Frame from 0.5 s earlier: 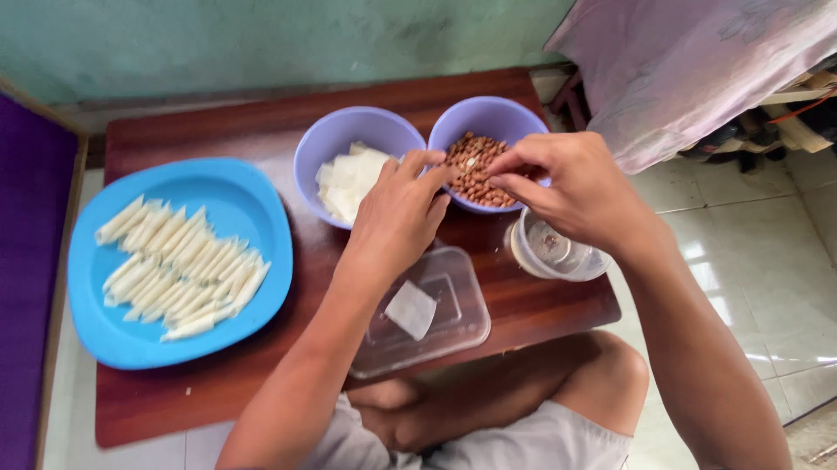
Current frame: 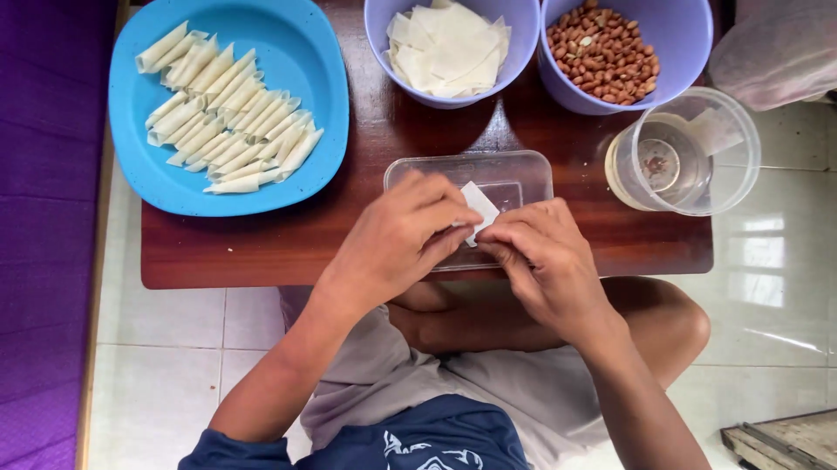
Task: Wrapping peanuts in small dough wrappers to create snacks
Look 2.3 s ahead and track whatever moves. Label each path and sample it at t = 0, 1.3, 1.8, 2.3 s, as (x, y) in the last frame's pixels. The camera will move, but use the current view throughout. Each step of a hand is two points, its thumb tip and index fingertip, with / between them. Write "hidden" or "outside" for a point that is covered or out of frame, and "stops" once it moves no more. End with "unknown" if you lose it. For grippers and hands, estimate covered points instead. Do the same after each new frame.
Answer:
small white square dough wrapper: (477, 211) (467, 200) stops
right hand: (489, 248)/(481, 235) (472, 241)/(467, 234) (476, 236)/(474, 227) (483, 226)/(474, 218)

